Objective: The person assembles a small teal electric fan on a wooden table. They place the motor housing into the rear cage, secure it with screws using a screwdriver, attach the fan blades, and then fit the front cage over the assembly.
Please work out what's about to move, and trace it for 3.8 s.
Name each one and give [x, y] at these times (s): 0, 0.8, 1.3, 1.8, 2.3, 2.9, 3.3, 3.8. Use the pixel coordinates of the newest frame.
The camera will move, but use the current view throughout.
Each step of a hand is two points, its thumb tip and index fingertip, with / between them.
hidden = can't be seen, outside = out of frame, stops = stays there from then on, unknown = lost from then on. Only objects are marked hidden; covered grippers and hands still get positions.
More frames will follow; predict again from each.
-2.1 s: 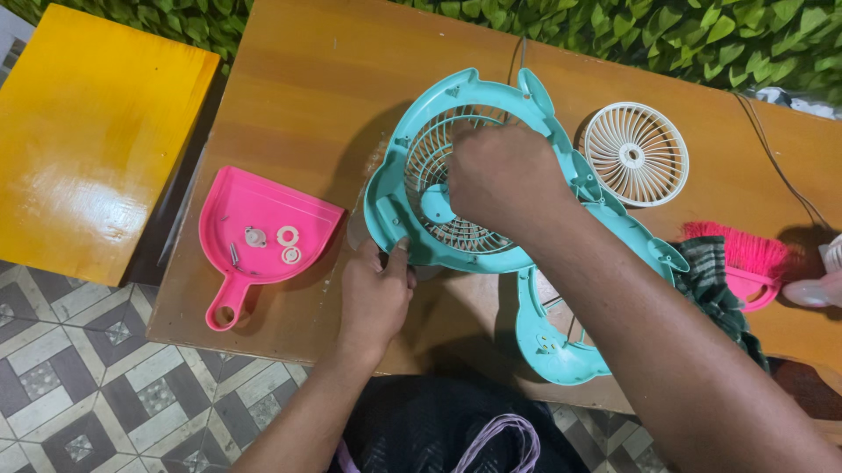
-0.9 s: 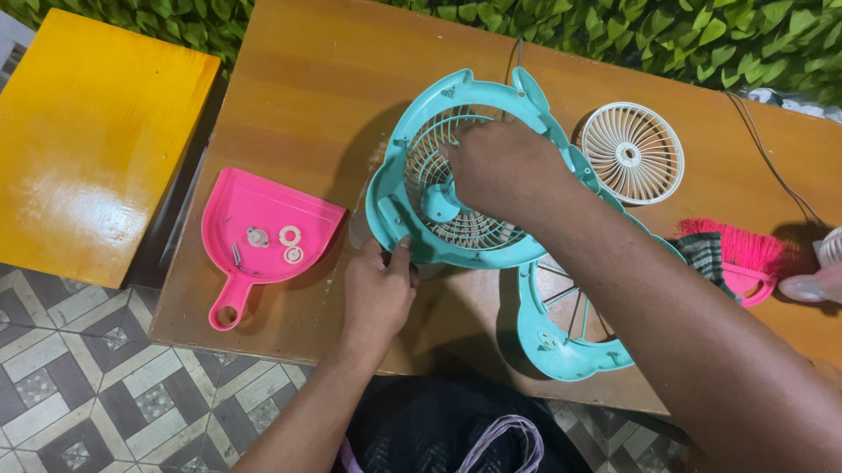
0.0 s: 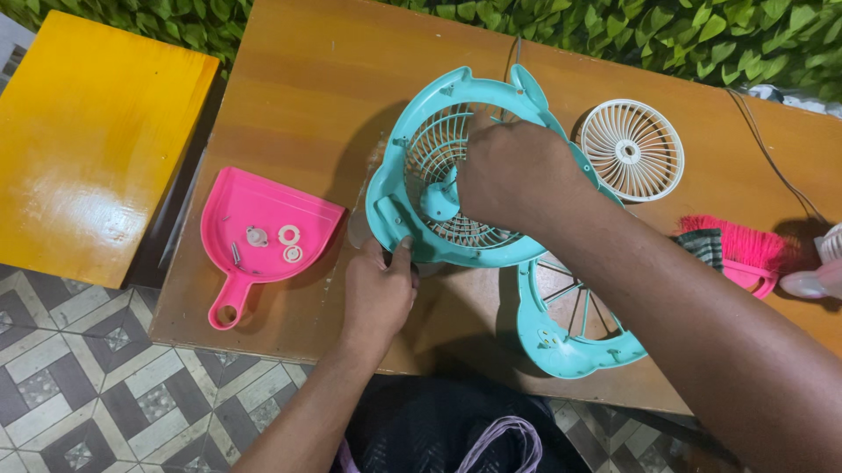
right hand: [475, 176]/[498, 171] [466, 173]/[473, 152] [442, 167]/[463, 149] [463, 171]/[474, 150] [451, 169]/[476, 167] [461, 174]/[473, 171] [473, 164]/[483, 162] [468, 175]/[467, 160]

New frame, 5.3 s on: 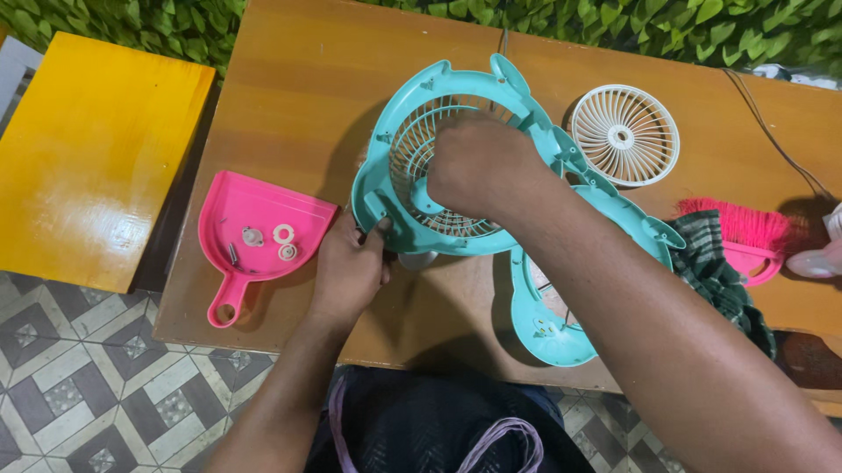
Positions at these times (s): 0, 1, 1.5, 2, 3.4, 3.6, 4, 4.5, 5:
teal fan body with rear cage and motor housing: [454, 163] [451, 166] [453, 162] [453, 165] [467, 174] stops
yellow and black screwdriver: hidden hidden hidden [560, 139] [723, 290] [666, 299] [652, 297] [664, 271] [654, 264]
left hand: [386, 222]/[390, 218] [394, 227]/[384, 225] [396, 226]/[382, 233] [386, 216]/[381, 219] [221, 234]/[207, 237] [216, 248]/[205, 250] [228, 249]/[226, 259] [223, 263]/[215, 262] [234, 260]/[217, 272]
right hand: [443, 165]/[453, 168] [449, 160]/[452, 130] [430, 164]/[441, 158] [578, 136]/[568, 126] [702, 281]/[710, 259] [641, 280]/[657, 265] [621, 291]/[624, 270] [637, 269]/[635, 247] [630, 265]/[624, 247]

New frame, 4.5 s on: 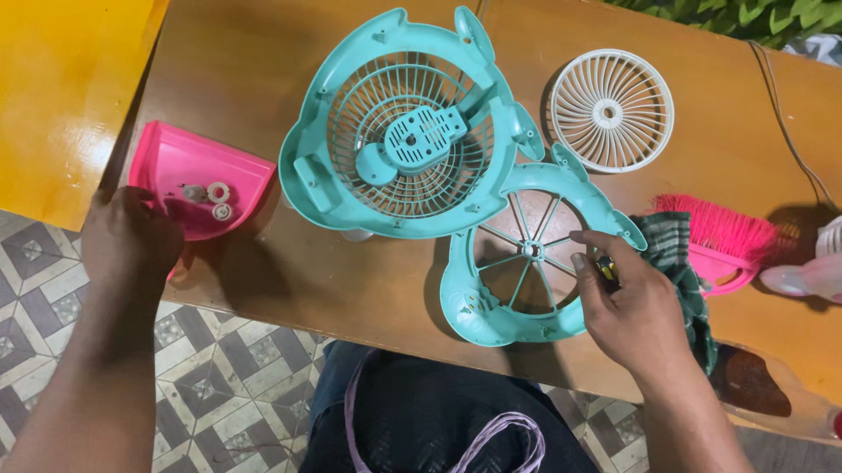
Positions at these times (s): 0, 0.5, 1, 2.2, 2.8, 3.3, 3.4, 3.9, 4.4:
yellow and black screwdriver: [604, 267] [596, 257] [603, 252] [538, 217] [434, 131] [424, 136] [420, 139] [425, 144] [488, 80]
left hand: [156, 207]/[150, 205] [171, 204]/[154, 215] [212, 226]/[213, 228] [403, 247]/[411, 255] [354, 225]/[370, 239] [350, 222]/[366, 228] [355, 214]/[366, 225] [354, 197]/[362, 213] [356, 199]/[365, 212]
right hand: [576, 261]/[580, 236] [570, 255]/[570, 234] [564, 245]/[567, 232] [497, 217]/[492, 209] [432, 156]/[430, 152] [422, 152]/[427, 150] [421, 158]/[424, 139] [427, 156]/[432, 142] [473, 82]/[497, 85]

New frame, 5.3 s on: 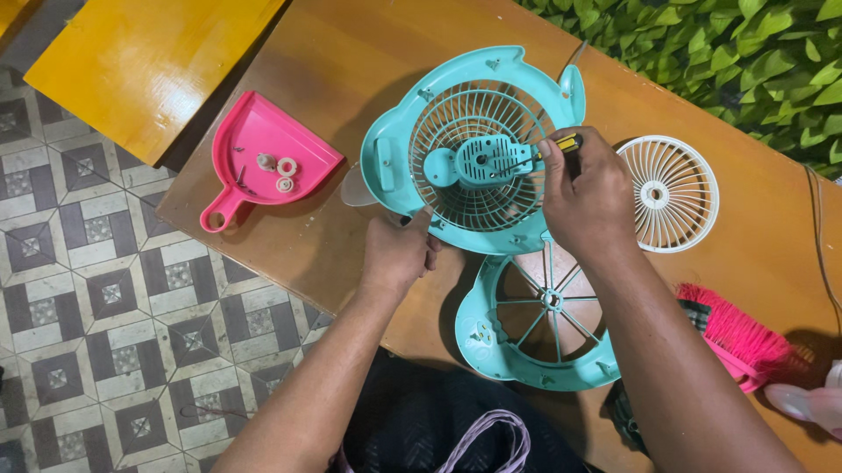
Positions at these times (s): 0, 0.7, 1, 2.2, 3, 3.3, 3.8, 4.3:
yellow and black screwdriver: [547, 151] [521, 148] hidden hidden hidden hidden hidden hidden
right hand: [544, 144]/[557, 148] [501, 153]/[528, 141] [502, 160]/[534, 151] [504, 158]/[520, 151] [504, 175]/[508, 159] [506, 183]/[497, 154] [509, 185]/[509, 156] [507, 160]/[516, 153]

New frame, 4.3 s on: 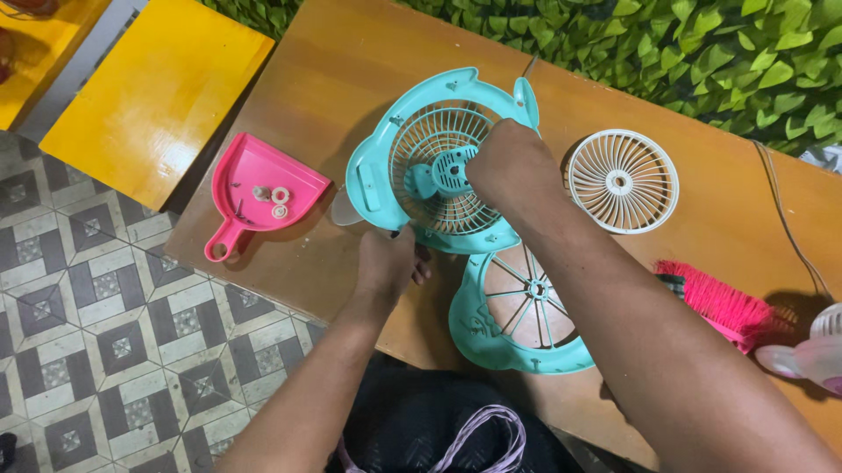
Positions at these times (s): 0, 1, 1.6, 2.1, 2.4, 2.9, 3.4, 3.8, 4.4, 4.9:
yellow and black screwdriver: hidden [657, 248] [565, 232] [531, 175] [471, 132] [457, 138] [486, 103] [523, 91] [505, 107] [505, 104]
left hand: [414, 221]/[423, 245] [247, 214]/[236, 210] [405, 224]/[414, 234] [390, 186]/[379, 194] [374, 190]/[373, 202] [380, 199]/[374, 205] [382, 199]/[375, 212] [384, 203]/[375, 218] stops
right hand: [482, 163]/[490, 157] [690, 236]/[669, 238] [524, 240]/[538, 224] [505, 174]/[516, 169] [464, 142]/[478, 138] [458, 152]/[469, 141] [481, 110]/[495, 105] [516, 75]/[529, 82] [496, 100]/[512, 109] [495, 98]/[513, 106]

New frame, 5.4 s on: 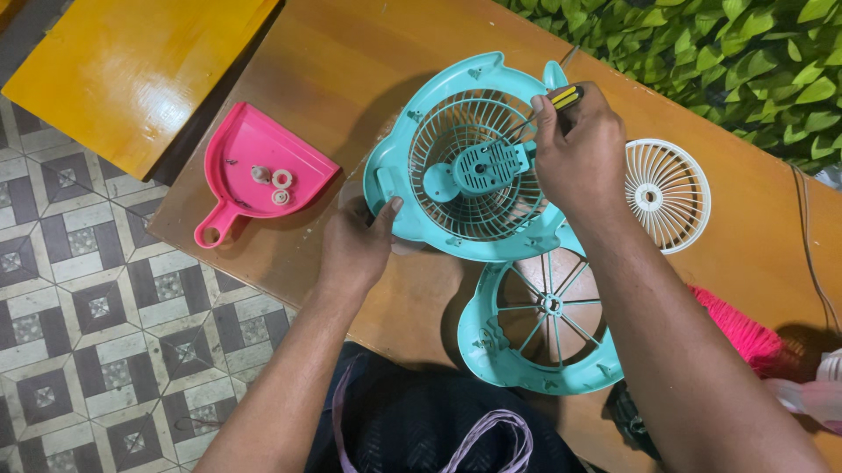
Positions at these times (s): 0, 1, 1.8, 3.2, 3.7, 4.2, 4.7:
right hand: [537, 98]/[554, 107] [500, 124]/[532, 108] [501, 122]/[504, 105] [498, 130]/[492, 106] [485, 118]/[498, 113] [481, 117]/[505, 97] [496, 115]/[511, 86]

